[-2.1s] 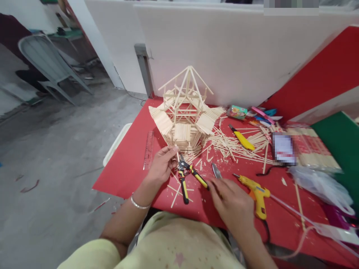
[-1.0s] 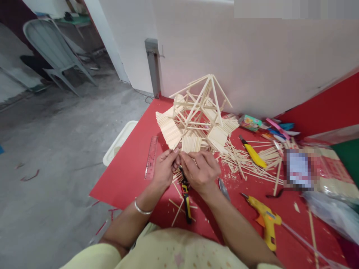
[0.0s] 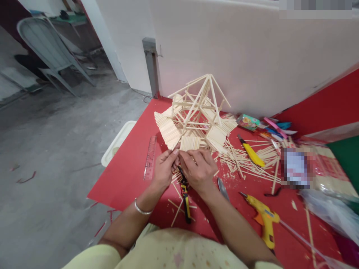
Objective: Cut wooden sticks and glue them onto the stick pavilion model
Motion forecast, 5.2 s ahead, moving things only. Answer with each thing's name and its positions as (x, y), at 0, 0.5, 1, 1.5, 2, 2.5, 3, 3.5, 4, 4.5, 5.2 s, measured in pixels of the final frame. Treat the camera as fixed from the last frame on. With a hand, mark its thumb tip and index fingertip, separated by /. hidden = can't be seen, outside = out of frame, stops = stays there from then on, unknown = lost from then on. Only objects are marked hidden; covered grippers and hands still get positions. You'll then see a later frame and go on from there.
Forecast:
yellow hot glue gun: (265, 212) (265, 212) (265, 212) (265, 212) (265, 212) (267, 213) (283, 218) (249, 177) (213, 133) (203, 134) (205, 130)
short wooden stick: (181, 147) (181, 147) (181, 147) (180, 147) (179, 169) (207, 190) (205, 183) (179, 160) (178, 148) (177, 148) (179, 145)
left hand: (178, 151)/(181, 151) (178, 151)/(179, 156) (178, 151)/(180, 153) (178, 151)/(180, 154) (182, 170)/(184, 167) (211, 192)/(209, 192) (207, 191)/(204, 190) (179, 168)/(179, 166) (178, 154)/(177, 161) (178, 154)/(178, 158) (181, 152)/(179, 155)
right hand: (182, 158)/(180, 152) (183, 157)/(183, 147) (183, 156)/(183, 147) (182, 157)/(180, 149) (183, 187)/(181, 183) (255, 230)/(261, 220) (276, 235)/(279, 228) unknown

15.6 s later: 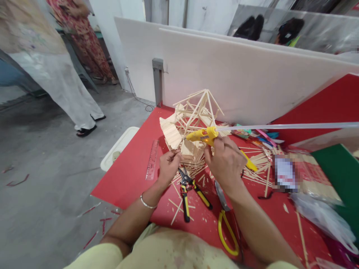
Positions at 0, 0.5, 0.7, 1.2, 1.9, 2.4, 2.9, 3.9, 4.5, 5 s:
yellow hot glue gun: (205, 135) (217, 140) (242, 153) (271, 209) (247, 200) (252, 205) stops
short wooden stick: (181, 146) (180, 149) (180, 151) (184, 156) (183, 155) (187, 155) (188, 156) hidden hidden hidden
left hand: (182, 153)/(183, 157) (181, 154)/(182, 156) (182, 155)/(183, 159) (181, 157)/(183, 159) (181, 157)/(182, 154) (183, 157)/(184, 156) (181, 150)/(182, 161) (171, 171)/(170, 171) (193, 195)/(193, 198) (190, 186)/(187, 187)
right hand: (210, 145)/(214, 139) (220, 154)/(230, 147) (238, 169)/(256, 167) (271, 231)/(270, 225) (246, 204)/(244, 194) (190, 163)/(187, 156) (191, 164)/(189, 156) (205, 201)/(203, 191) (202, 194)/(195, 189) (196, 194)/(191, 193)

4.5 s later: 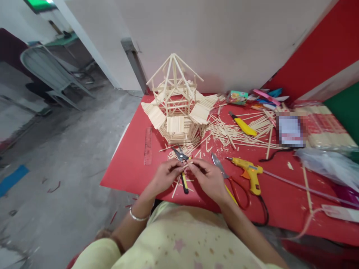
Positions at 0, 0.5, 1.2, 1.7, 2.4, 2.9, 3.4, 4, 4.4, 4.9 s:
short wooden stick: (187, 164) (181, 163) (164, 129) (165, 130) (165, 129) (165, 129) (165, 129) (165, 130) (165, 130) (167, 133)
left hand: (184, 168)/(186, 171) (180, 160)/(178, 162) (163, 132)/(163, 136) (167, 129)/(165, 136) (166, 129)/(162, 135) (166, 129)/(163, 134) (166, 131)/(165, 134) (166, 131)/(164, 134) (166, 131)/(164, 134) (166, 137)/(166, 139)
right hand: (190, 165)/(186, 162) (187, 167)/(182, 167) (164, 133)/(165, 138) (163, 137)/(165, 143) (164, 133)/(165, 139) (164, 134)/(166, 139) (164, 133)/(165, 141) (164, 133)/(165, 141) (163, 133)/(165, 142) (166, 140)/(166, 148)

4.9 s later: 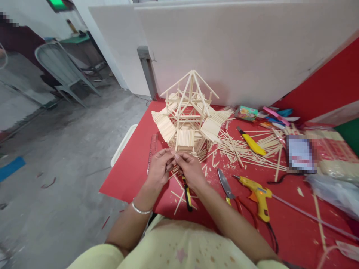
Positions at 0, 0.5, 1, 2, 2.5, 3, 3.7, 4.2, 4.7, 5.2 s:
black and yellow snips: (185, 182) (185, 182) (185, 182) (212, 194) (214, 194) (207, 190) (212, 198) (212, 201) (216, 201) (215, 190)
short wooden stick: (176, 146) (190, 161) (201, 177) (179, 164) (196, 173) (192, 176) (197, 188) (198, 193) (196, 180) hidden
left hand: (176, 151)/(174, 152) (189, 169)/(187, 167) (200, 186)/(197, 185) (180, 172)/(180, 171) (196, 178)/(195, 178) (194, 179)/(195, 180) (199, 188)/(196, 189) (198, 193)/(193, 199) (198, 182)/(195, 190) (194, 181)/(195, 172)
right hand: (175, 155)/(174, 162) (187, 172)/(185, 180) (199, 191)/(194, 191) (229, 212)/(200, 210) (219, 214)/(219, 183) (212, 206)/(214, 180) (220, 218)/(211, 189) (222, 220)/(213, 190) (222, 221)/(209, 194) (228, 203)/(224, 179)

